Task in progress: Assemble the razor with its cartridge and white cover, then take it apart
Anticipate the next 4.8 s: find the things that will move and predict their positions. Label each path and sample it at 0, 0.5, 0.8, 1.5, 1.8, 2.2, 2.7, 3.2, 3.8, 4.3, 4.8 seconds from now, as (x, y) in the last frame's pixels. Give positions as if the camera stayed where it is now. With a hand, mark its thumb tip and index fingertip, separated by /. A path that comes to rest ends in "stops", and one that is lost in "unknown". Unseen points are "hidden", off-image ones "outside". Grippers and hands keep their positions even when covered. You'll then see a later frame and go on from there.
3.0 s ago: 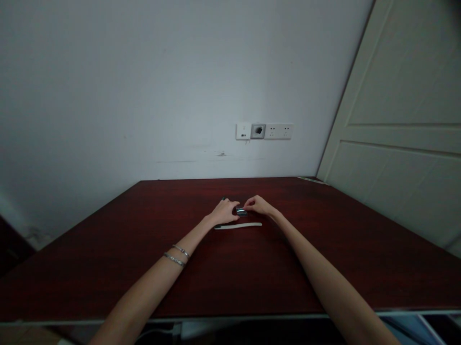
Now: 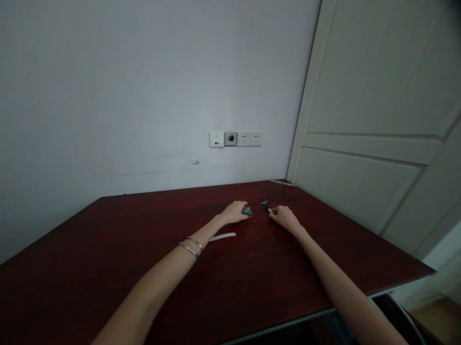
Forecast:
white toothbrush: (218, 237) (218, 237) (218, 237) (209, 241) (216, 230) (250, 221) (255, 219) stops
clear case of teal cartridges: (247, 212) (263, 214) (263, 215) stops
left hand: (247, 218)/(248, 205) (264, 220)/(264, 208) (267, 223)/(265, 205) (199, 203)/(201, 207) (187, 202)/(191, 208) (188, 203)/(193, 209) (189, 205)/(194, 211) (192, 207)/(196, 214) (197, 219)/(199, 221) (191, 221)/(190, 215) (191, 221)/(190, 214)
right hand: (271, 215)/(270, 213) (276, 209)/(275, 211) (278, 208)/(277, 209) (220, 241)/(217, 240) (225, 234)/(224, 234) (251, 221)/(251, 219) (255, 220)/(255, 217) (240, 211)/(245, 212) (212, 220)/(212, 213) stops

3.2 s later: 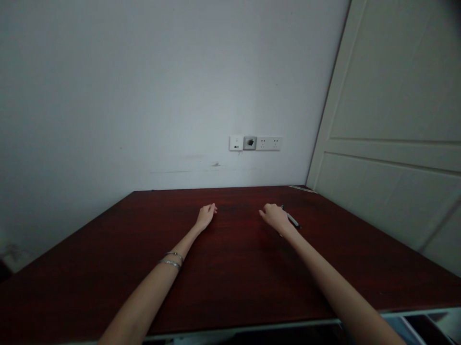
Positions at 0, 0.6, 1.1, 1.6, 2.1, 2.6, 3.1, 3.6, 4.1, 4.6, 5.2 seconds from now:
black and silver razor: (292, 219) (292, 219) (292, 219) (292, 219) (292, 219) (292, 219) (290, 217) (288, 215) (286, 211) (243, 192) (233, 197)
left hand: (214, 204)/(217, 211) (219, 215)/(220, 218) (213, 217)/(211, 211) (212, 217)/(211, 211) (212, 217)/(211, 211) (212, 216)/(211, 211) (212, 216)/(211, 211) (212, 216)/(211, 211) (211, 216)/(211, 212) (241, 193)/(242, 199) (234, 193)/(234, 200)
right hand: (260, 211)/(265, 213) (232, 218)/(232, 212) (234, 218)/(233, 214) (234, 218)/(233, 214) (234, 219)/(234, 215) (235, 219)/(234, 215) (268, 203)/(264, 199) (290, 218)/(292, 217) (287, 214)/(288, 215) (246, 198)/(244, 197) (235, 203)/(236, 203)

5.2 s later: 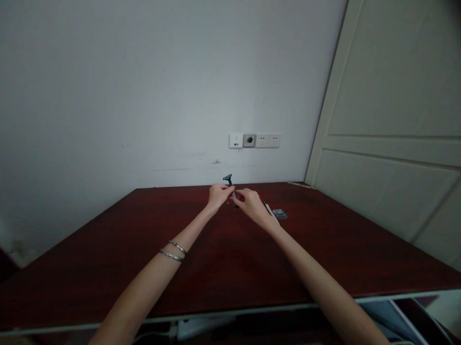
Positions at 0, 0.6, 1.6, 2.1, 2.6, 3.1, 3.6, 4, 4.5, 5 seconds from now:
black and silver razor: (233, 191) (212, 217) stops
white toothbrush: (271, 212) (270, 213) (254, 207) (235, 206) (227, 218) (227, 223) stops
clear case of teal cartridges: (280, 215) (280, 215) (280, 215) (280, 215) (280, 215) (280, 215) (280, 214) (279, 213) (279, 213) (246, 213)
left hand: (234, 188)/(233, 194) (213, 214)/(210, 218) (227, 201)/(223, 206) (237, 201)/(233, 209) (231, 212)/(226, 216) (232, 217)/(225, 222) (224, 202)/(219, 210) (211, 204)/(208, 212) (205, 208)/(204, 214) (204, 208)/(203, 213)
right hand: (234, 197)/(235, 197) (269, 219)/(271, 218) (254, 214)/(251, 198) (236, 218)/(235, 213) (232, 222)/(235, 220) (235, 222)/(238, 223) (266, 208)/(264, 202) (278, 215)/(276, 203) (280, 216)/(277, 205) (248, 218)/(246, 203)

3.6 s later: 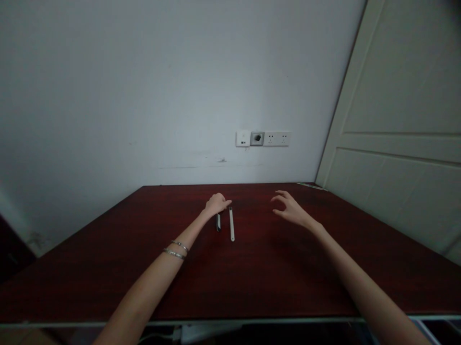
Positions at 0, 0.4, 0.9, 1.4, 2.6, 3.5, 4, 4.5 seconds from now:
clear case of teal cartridges: (290, 216) (289, 216) (289, 216) (253, 214) (246, 218) stops
left hand: (230, 202)/(225, 210) (217, 204)/(213, 211) (211, 207)/(209, 213) (210, 207)/(208, 213) (226, 211)/(221, 215) (231, 209)/(225, 214) (203, 200)/(200, 203) (204, 208)/(196, 205)
right hand: (275, 210)/(273, 203) (287, 218)/(285, 204) (290, 219)/(286, 206) (256, 219)/(253, 204) (251, 221)/(247, 211) (251, 223)/(245, 210) (250, 222)/(247, 203) (262, 211)/(264, 206)

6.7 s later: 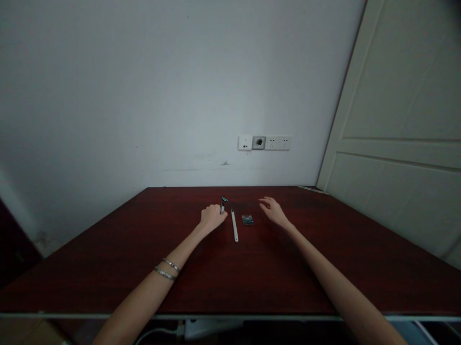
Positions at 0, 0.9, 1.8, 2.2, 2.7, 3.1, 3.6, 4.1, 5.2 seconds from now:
black and silver razor: (223, 208) (240, 205) (239, 215) (241, 215) (240, 213) (240, 214) (242, 196) (235, 198) (231, 199)
dark razor cartridge: hidden hidden (234, 199) (232, 202) (217, 211) (217, 218) stops
left hand: (224, 212)/(220, 215) (227, 198)/(229, 208) (232, 191)/(244, 193) (233, 193)/(244, 194) (218, 195)/(229, 201) (213, 195)/(224, 202) (228, 197)/(230, 197) (239, 201)/(241, 200) (235, 197)/(236, 200)
right hand: (260, 206)/(258, 201) (240, 199)/(239, 199) (236, 202)/(234, 212) (238, 201)/(236, 213) (238, 200)/(235, 211) (237, 202)/(233, 209) (238, 191)/(237, 192) (233, 198)/(235, 195) unknown

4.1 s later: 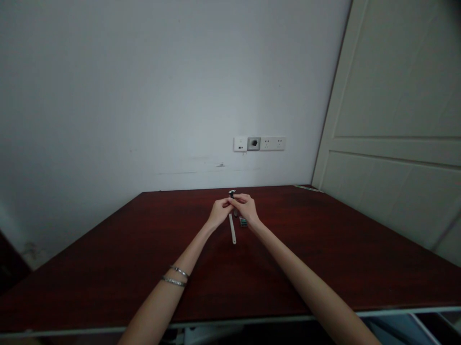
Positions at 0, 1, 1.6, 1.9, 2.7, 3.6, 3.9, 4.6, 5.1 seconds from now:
black and silver razor: (233, 200) (229, 202) (229, 203) (228, 203) (228, 206) (226, 204) stops
white toothbrush: (232, 227) hidden (236, 236) (236, 221) (249, 193) (253, 194) (247, 195) stops
left hand: (237, 203)/(238, 202) (233, 199)/(234, 202) (234, 200)/(234, 203) (234, 200)/(234, 204) (229, 206)/(230, 210) (228, 205)/(229, 207) (228, 206)/(230, 207) (227, 206)/(230, 205) (226, 205)/(229, 203)

